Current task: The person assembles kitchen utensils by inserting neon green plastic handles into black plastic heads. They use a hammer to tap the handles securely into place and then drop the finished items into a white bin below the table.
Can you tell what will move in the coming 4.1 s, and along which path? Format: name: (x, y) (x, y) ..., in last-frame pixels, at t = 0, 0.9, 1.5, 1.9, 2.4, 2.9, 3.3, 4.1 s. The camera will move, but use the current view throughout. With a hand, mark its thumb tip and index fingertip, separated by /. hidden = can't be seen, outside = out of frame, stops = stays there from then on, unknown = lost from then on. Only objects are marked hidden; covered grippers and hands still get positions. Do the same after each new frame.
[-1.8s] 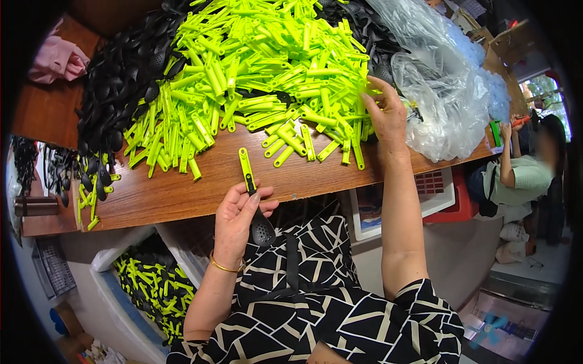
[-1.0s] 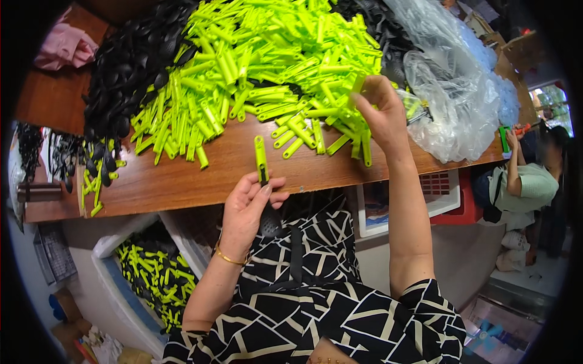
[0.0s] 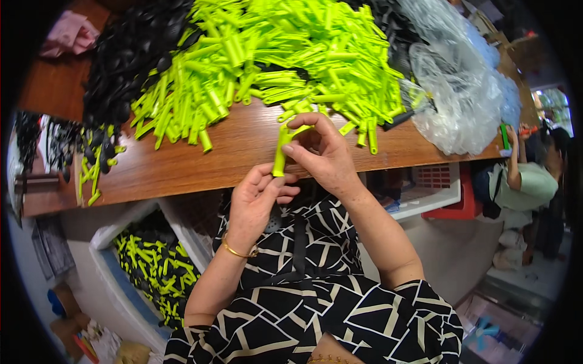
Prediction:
black slotted spoon head: (273, 217) (277, 169) (299, 182) (293, 157) (286, 171) hidden hidden (253, 232)
neon green handle half: (280, 155) (280, 105) (319, 121) (310, 126) (302, 158) (279, 182) (269, 183) (257, 178)
neon green handle cover: (282, 147) (365, 129) (333, 129) (305, 145) (304, 155) (280, 179) (270, 181) (257, 176)
left hand: (281, 177)/(285, 168) (280, 126)/(283, 123) (314, 149)/(317, 135) (301, 159)/(306, 150) (298, 167)/(301, 157) (272, 199)/(279, 193) (261, 199)/(267, 195) (253, 197)/(268, 203)
right hand: (289, 145)/(294, 124) (367, 137)/(374, 127) (350, 131)/(348, 122) (319, 144)/(316, 135) (316, 156)/(315, 143) (278, 183)/(281, 175) (269, 186)/(271, 178) (273, 175)/(271, 160)

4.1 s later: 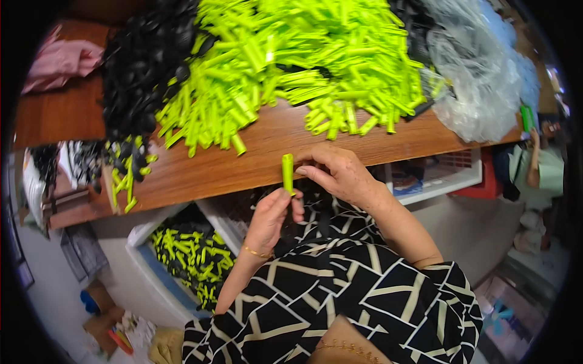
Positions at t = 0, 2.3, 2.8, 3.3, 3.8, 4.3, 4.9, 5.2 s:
neon green handle half: (288, 174) (233, 195) hidden hidden hidden hidden hidden hidden
neon green handle cover: (288, 172) (232, 193) hidden hidden hidden hidden hidden hidden
small black-handled hammer: (428, 103) (453, 117) (445, 92) stops
black utensil head: hidden hidden hidden hidden hidden (157, 64) (298, 135) (306, 152)
neon green handle half: hidden hidden hidden (338, 96) (370, 118) (381, 116) (357, 117) (335, 120)
left hand: (286, 192)/(300, 195) (243, 211)/(241, 202) (165, 217)/(147, 217) (176, 90)/(170, 74) (189, 65)/(178, 63) (162, 64)/(162, 57) (304, 139)/(307, 121) (315, 159)/(314, 133)
right hand: (303, 173)/(300, 159) (444, 131)/(450, 116) (323, 110)/(319, 97) (346, 88)/(344, 87) (370, 115)/(373, 107) (382, 115)/(389, 97) (349, 125)/(349, 111) (329, 129)/(330, 110)

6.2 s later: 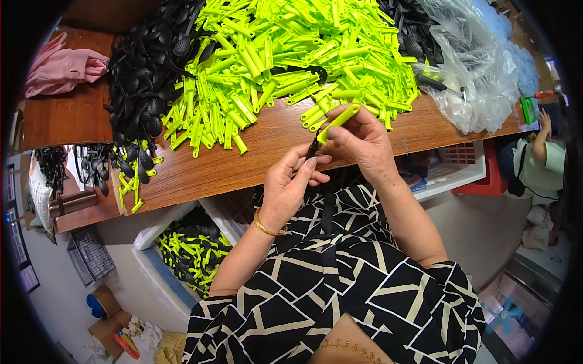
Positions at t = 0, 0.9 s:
black utensil head: (312, 151) (301, 181)
neon green handle half: (338, 123) (324, 137)
left hand: (313, 161)/(317, 145) (299, 165)/(317, 157)
right hand: (332, 129)/(330, 117) (318, 155)/(313, 122)

